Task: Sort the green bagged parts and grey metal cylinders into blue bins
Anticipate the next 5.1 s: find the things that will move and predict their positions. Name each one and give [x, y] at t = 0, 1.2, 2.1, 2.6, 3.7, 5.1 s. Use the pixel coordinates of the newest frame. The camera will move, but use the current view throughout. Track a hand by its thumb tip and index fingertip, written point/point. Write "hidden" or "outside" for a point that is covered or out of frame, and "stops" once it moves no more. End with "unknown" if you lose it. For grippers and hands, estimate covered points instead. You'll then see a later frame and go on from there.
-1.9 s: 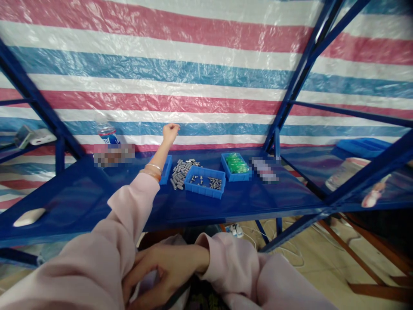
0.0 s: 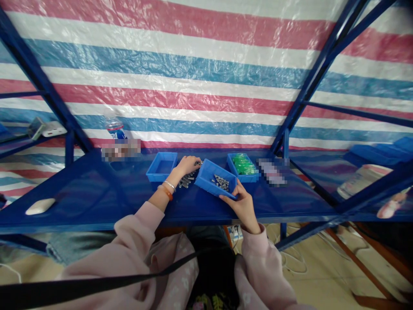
left hand: [200, 165]/[203, 163] [206, 170]/[206, 170] [201, 171]/[206, 170] [210, 159]/[213, 152] [204, 169]/[210, 166] [206, 167]/[209, 165]
right hand: [222, 194]/[236, 199] [232, 196]/[237, 195] stops

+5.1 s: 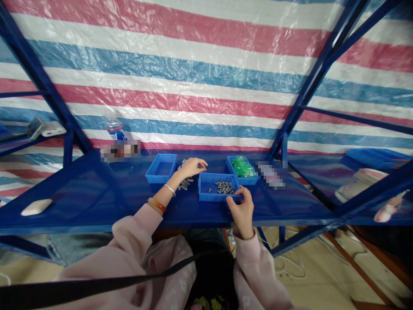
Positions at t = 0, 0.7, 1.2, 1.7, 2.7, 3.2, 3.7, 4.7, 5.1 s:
left hand: [205, 169]/[208, 167] [208, 179]/[213, 173] [208, 178]/[213, 173] unknown

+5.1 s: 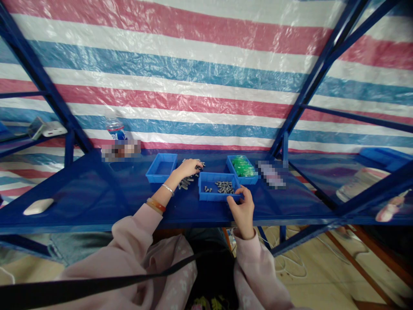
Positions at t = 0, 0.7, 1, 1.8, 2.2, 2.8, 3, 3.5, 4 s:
left hand: [199, 170]/[204, 169] [198, 171]/[203, 170] [197, 171]/[202, 170] [203, 169]/[205, 167] [208, 170]/[211, 165] [202, 168]/[203, 168] [197, 175]/[200, 174] stops

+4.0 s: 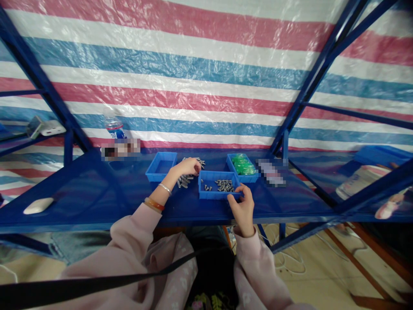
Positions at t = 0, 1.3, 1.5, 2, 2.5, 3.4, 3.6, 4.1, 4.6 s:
left hand: [196, 175]/[200, 175] [208, 172]/[210, 168] [203, 163]/[207, 159] [200, 170]/[204, 165] [202, 170]/[204, 170] [206, 165]/[208, 163] [209, 167]/[212, 161] [204, 166]/[207, 162] [198, 169]/[202, 169]

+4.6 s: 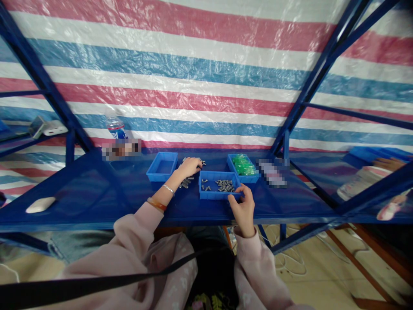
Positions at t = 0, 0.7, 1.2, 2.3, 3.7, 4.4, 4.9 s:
left hand: [199, 169]/[202, 169] [201, 171]/[201, 171] [211, 166]/[210, 165] [203, 170]/[207, 165] [200, 168]/[202, 170] [213, 173]/[215, 167] [200, 163]/[206, 162]

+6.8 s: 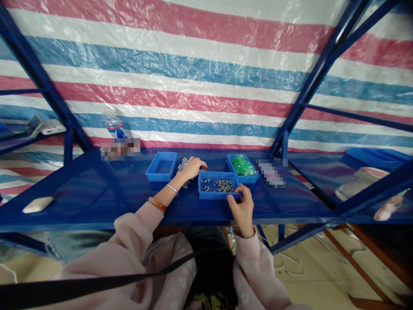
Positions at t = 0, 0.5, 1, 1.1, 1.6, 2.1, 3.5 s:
left hand: [205, 169]/[207, 170] [211, 169]/[213, 163] [211, 170]/[213, 167] [209, 167]/[211, 165] [198, 168]/[202, 166] [200, 167]/[203, 168] [203, 167]/[207, 168]
right hand: [231, 195]/[235, 194] [231, 195]/[235, 194] [231, 195]/[234, 194] [231, 195]/[233, 194] [224, 193]/[226, 192] stops

